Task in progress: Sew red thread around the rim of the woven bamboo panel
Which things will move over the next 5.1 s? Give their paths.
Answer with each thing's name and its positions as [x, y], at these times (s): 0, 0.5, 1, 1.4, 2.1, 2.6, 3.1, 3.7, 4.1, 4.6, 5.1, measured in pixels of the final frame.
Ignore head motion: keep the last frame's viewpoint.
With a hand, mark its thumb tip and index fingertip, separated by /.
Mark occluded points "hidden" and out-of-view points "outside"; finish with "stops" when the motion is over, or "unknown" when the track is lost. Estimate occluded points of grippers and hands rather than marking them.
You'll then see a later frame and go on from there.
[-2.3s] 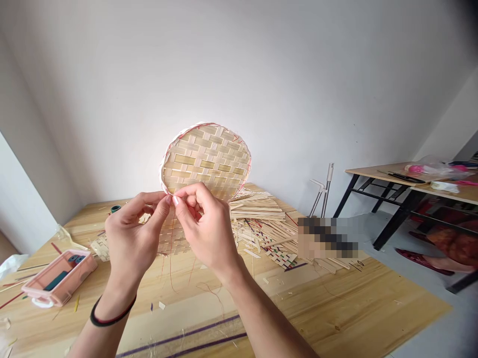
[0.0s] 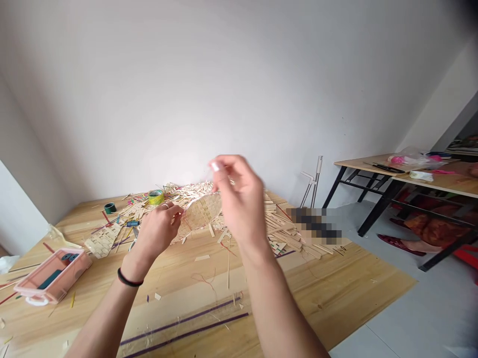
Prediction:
woven bamboo panel: [188, 219] [162, 216] [163, 215] [171, 213] [176, 211] [177, 207] [177, 208] [177, 208] [176, 210] [177, 217] [174, 225]
needle with red thread: [210, 169] [191, 183] [178, 192] [170, 198] [167, 201] [166, 200] [166, 200] [168, 198] [167, 197] [169, 196] [172, 199]
left hand: [177, 215]/[182, 215] [150, 207]/[154, 204] [153, 207]/[155, 204] [161, 203]/[161, 199] [171, 199]/[164, 199] [163, 196]/[160, 200] [164, 197]/[163, 200] [164, 197]/[164, 199] [161, 196]/[162, 199] [165, 199]/[168, 201] [169, 207]/[170, 209]

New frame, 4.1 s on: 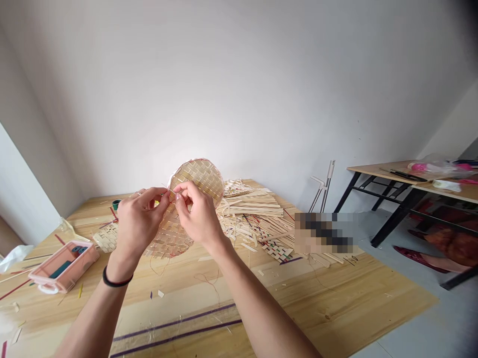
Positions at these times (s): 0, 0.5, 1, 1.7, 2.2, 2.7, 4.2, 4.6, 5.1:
woven bamboo panel: [181, 209] [182, 216] [179, 224] [187, 219] [171, 216] [174, 217] [176, 218] [176, 219] [181, 223]
needle with red thread: [173, 195] [176, 194] [178, 198] [187, 187] hidden hidden [178, 202] [179, 201] [184, 203]
left hand: [168, 194]/[169, 197] [171, 198]/[174, 200] [174, 205]/[176, 208] [181, 213]/[183, 217] [163, 203]/[164, 206] [167, 205]/[167, 207] [173, 203]/[175, 203] [173, 203]/[175, 204] [180, 209]/[180, 216]
right hand: [177, 195]/[174, 196] [179, 196]/[176, 189] [180, 201]/[174, 198] [190, 185]/[187, 190] unknown

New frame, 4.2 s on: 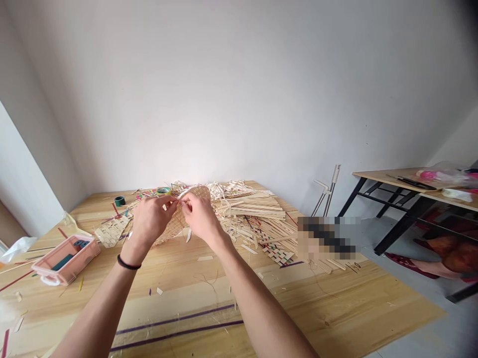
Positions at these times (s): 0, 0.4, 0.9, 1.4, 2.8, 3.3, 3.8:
woven bamboo panel: [177, 217] [177, 218] [183, 222] [187, 221] [180, 215] [170, 214] [176, 216]
needle with red thread: [180, 201] [181, 200] [186, 202] [189, 202] [381, 156] stops
left hand: [175, 201]/[177, 202] [175, 202]/[177, 203] [181, 208]/[181, 215] [186, 210]/[186, 216] [174, 201]/[175, 201] [162, 197]/[163, 197] [168, 200]/[169, 201]
right hand: [183, 203]/[179, 208] [183, 203]/[180, 200] [189, 201]/[185, 209] [191, 203]/[187, 208] [383, 158]/[381, 163] unknown

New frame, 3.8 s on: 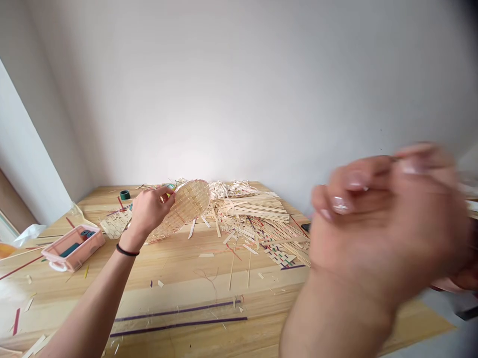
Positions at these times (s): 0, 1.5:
needle with red thread: [396, 159] [186, 196]
right hand: [359, 158]/[366, 162] [190, 199]/[185, 202]

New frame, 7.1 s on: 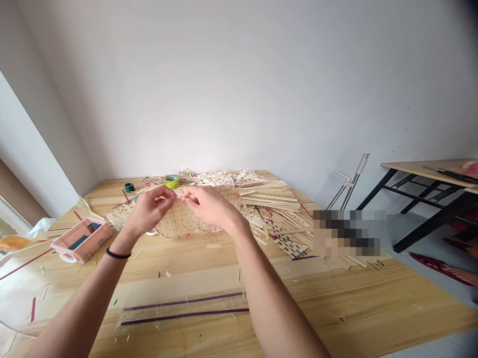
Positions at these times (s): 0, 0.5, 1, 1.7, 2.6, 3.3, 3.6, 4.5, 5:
woven bamboo panel: [191, 215] [191, 216] [193, 215] [192, 213] [199, 212] [185, 206] [187, 206] stops
needle with red thread: [181, 200] [180, 200] [180, 200] [180, 197] [194, 180] [258, 159] [313, 141] [177, 197] [176, 198]
right hand: [189, 201]/[188, 208] [187, 201]/[186, 208] [186, 203]/[185, 209] [184, 199]/[181, 203] [203, 166]/[198, 174] unknown

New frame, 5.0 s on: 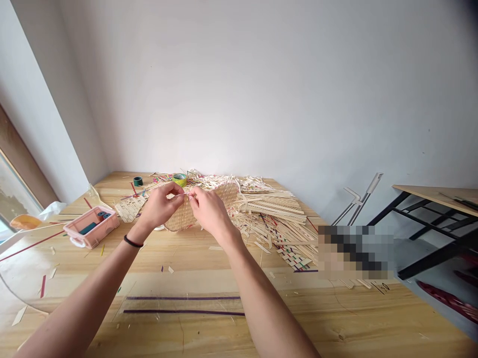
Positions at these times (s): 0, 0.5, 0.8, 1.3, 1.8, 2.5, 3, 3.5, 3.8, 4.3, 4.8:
needle with red thread: [187, 196] [188, 196] [187, 195] [187, 194] [188, 194] [196, 188] [241, 177] [363, 149] [201, 184] [189, 194] [189, 195]
left hand: [183, 196]/[183, 196] [183, 196]/[183, 197] [183, 196]/[183, 196] [185, 195]/[184, 197] [185, 194]/[184, 196] [193, 199]/[192, 202] [184, 192]/[182, 195] stops
right hand: [191, 197]/[188, 200] [193, 197]/[189, 200] [193, 198]/[189, 200] [191, 196]/[188, 197] [192, 196]/[188, 200] [199, 184]/[196, 188] unknown

